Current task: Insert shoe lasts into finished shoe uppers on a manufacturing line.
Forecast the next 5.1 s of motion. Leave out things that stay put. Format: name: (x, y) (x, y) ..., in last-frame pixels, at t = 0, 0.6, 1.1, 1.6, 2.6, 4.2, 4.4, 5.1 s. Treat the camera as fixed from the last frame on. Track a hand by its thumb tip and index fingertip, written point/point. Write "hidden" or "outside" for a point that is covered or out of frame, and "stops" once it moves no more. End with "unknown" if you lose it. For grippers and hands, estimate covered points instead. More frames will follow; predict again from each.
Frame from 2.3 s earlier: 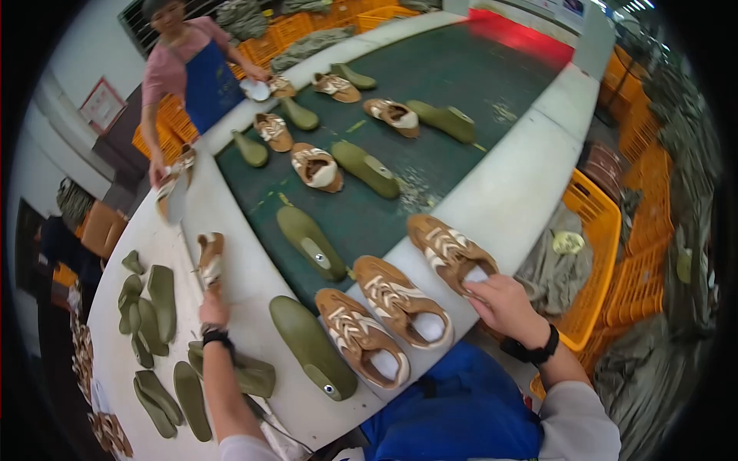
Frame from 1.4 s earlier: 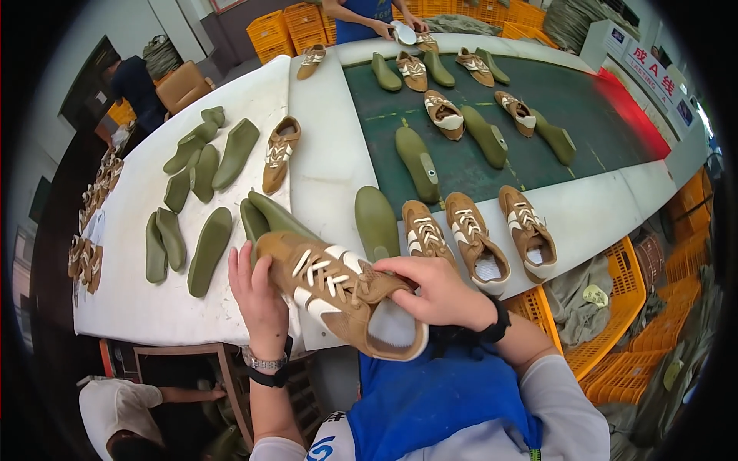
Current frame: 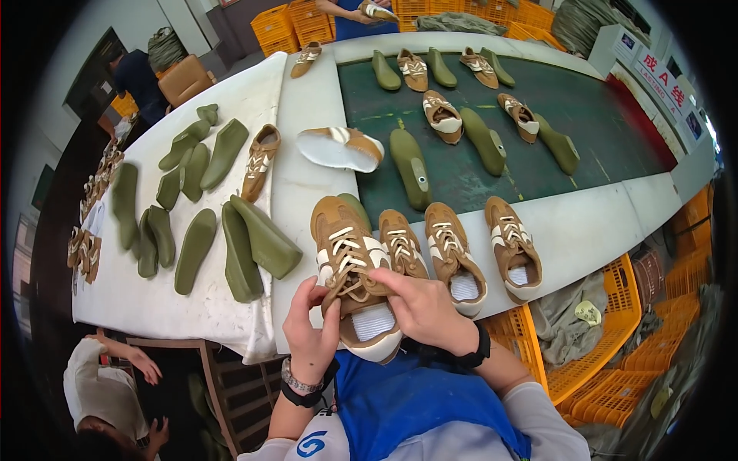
brown shoe upper with white stripes: (352, 274) (339, 276) (366, 245) (404, 259) (376, 250) stops
brown shoe upper with white stripes: (340, 148) (340, 148) (359, 134) (363, 134) (335, 178) (338, 235) (338, 231) (333, 230)
left hand: (334, 305)/(314, 277) (316, 303)/(300, 286) (347, 277)/(343, 260) (386, 296)/(384, 270) (322, 235)/(301, 207) (324, 281)/(337, 259) (318, 281)/(329, 276) (318, 281)/(320, 259)
right hand: (394, 296)/(370, 268) (372, 321)/(340, 307) (396, 169)/(388, 152) (385, 161)/(374, 143) (394, 202)/(396, 172) (360, 261)/(364, 248) (367, 251)/(376, 244) (341, 274)/(335, 261)

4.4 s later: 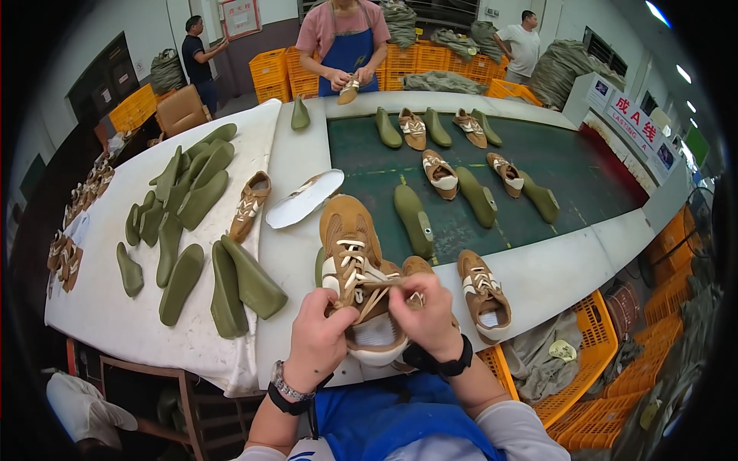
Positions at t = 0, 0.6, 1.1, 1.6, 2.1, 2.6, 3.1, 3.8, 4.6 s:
brown shoe upper with white stripes: (357, 274) (358, 272) (360, 269) (337, 270) (477, 264) (427, 217) (407, 182) stops
green shoe last: (367, 253) (367, 253) (367, 253) (367, 253) (367, 253) (338, 284) (334, 283) (343, 286) (366, 223)
left hand: (341, 320)/(353, 315) (341, 320)/(346, 298) (335, 322)/(337, 316) (313, 311)/(311, 298) (338, 331)/(324, 299) (341, 333)/(326, 301) (342, 337)/(327, 307) (330, 331)/(315, 297) (360, 241)/(344, 220)
right hand: (391, 292)/(402, 284) (366, 313)/(364, 300) (365, 310)/(364, 298) (344, 370)/(341, 352) (490, 288)/(498, 280) (444, 236)/(449, 227) (408, 223)/(401, 210) (532, 303)/(538, 290) (523, 314)/(529, 304)

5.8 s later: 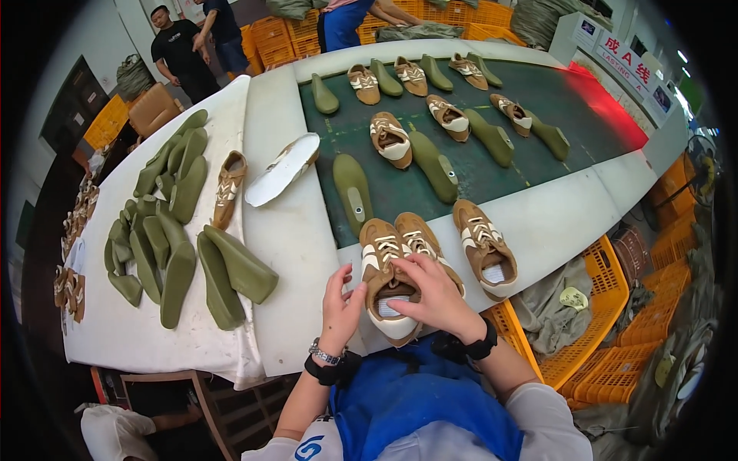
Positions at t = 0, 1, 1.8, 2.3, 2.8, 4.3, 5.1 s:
brown shoe upper with white stripes: (387, 280) (325, 292) (349, 278) stops
brown shoe upper with white stripes: (283, 169) (283, 169) (283, 169) (283, 177) (307, 308) (279, 295) (290, 287)
brown shoe upper with white stripes: (384, 242) (384, 242) (424, 265) (420, 266) (389, 272) stops
brown shoe upper with white stripes: (423, 245) (425, 262) (441, 252) stops
left hand: (367, 289)/(354, 269) (315, 308)/(311, 295) (262, 198)/(251, 183) (270, 206)/(266, 208) (238, 289)/(235, 278) (287, 326)/(223, 317) (295, 334)/(302, 329)
right hand: (394, 303)/(395, 263) (442, 290)/(445, 261) (458, 289)/(458, 270) (438, 296)/(435, 277) (373, 263)/(340, 275) (333, 325)/(304, 319) (337, 298)/(338, 274)

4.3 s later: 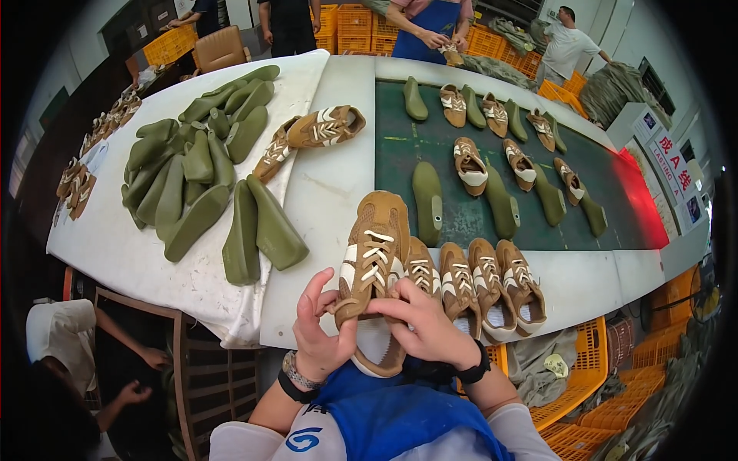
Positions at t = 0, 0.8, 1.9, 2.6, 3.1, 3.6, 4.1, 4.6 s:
brown shoe upper with white stripes: (375, 277) (391, 272) (424, 200) (404, 152) stops
brown shoe upper with white stripes: (326, 127) (326, 127) (326, 127) (326, 127) (326, 127) (326, 127) (327, 166) (308, 148)
green shoe last: (276, 226) (276, 226) (273, 222) (274, 224) (280, 236) (314, 254) (347, 253) (346, 261)
left hand: (349, 309)/(297, 281) (355, 320)/(367, 317) (285, 232)/(256, 213) (283, 236)/(254, 217) (294, 251)/(266, 229) (307, 255)/(308, 246) (317, 181)/(306, 159) (309, 149)/(301, 145)
right hand: (395, 322)/(373, 307) (414, 296)/(432, 274) (436, 194)/(430, 181) (403, 177)/(404, 171) (379, 212)/(375, 207) (371, 317)/(358, 288) (341, 320)/(333, 296) (380, 317)/(375, 297)

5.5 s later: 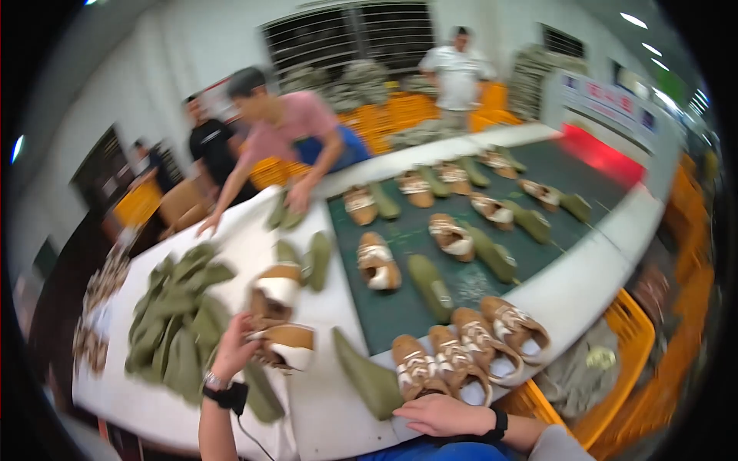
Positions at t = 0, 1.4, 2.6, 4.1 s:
brown shoe upper with white stripes: (274, 297) (300, 388) (297, 401) (297, 401)
brown shoe upper with white stripes: (283, 345) (345, 428) (336, 404) (312, 412)
left hand: (258, 344)/(251, 317) (311, 420)/(298, 406) (342, 422)/(312, 397) (355, 419)/(331, 399)
right hand: (411, 430)/(395, 417) (365, 448)/(363, 430) (372, 458)/(371, 442) (378, 419)/(373, 416)

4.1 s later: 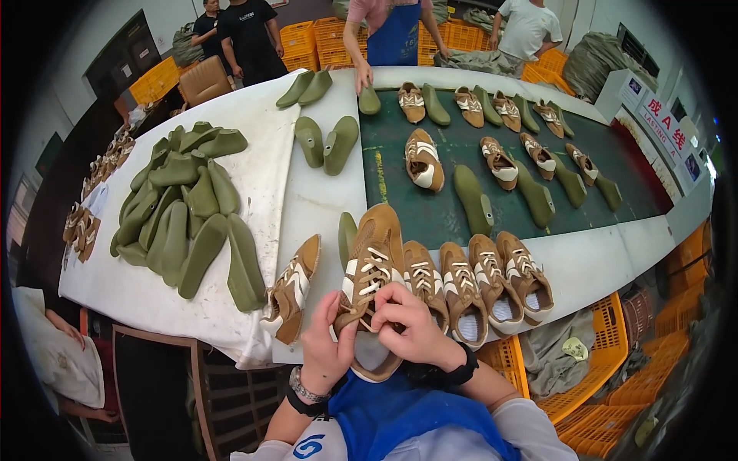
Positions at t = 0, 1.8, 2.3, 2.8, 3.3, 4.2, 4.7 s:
brown shoe upper with white stripes: (293, 288) (299, 273) (280, 289) (379, 148) (385, 168) (314, 195) (274, 212)
brown shoe upper with white stripes: (372, 282) (460, 244) (573, 265) stops
green shoe last: (340, 144) (340, 144) (340, 144) (340, 144) (340, 144) (334, 145) (390, 184)
left hand: (353, 321)/(334, 290) (313, 312)/(297, 278) (268, 328)/(263, 310) (371, 192)/(363, 183) (388, 193)/(383, 185) (325, 159)/(316, 138) (389, 201)/(384, 176)
right hand: (379, 325)/(375, 321) (476, 298)/(487, 287) (564, 291)/(572, 288) (557, 289)/(576, 283) (557, 288)/(575, 282) (557, 299)/(574, 291) (553, 294)/(571, 287)

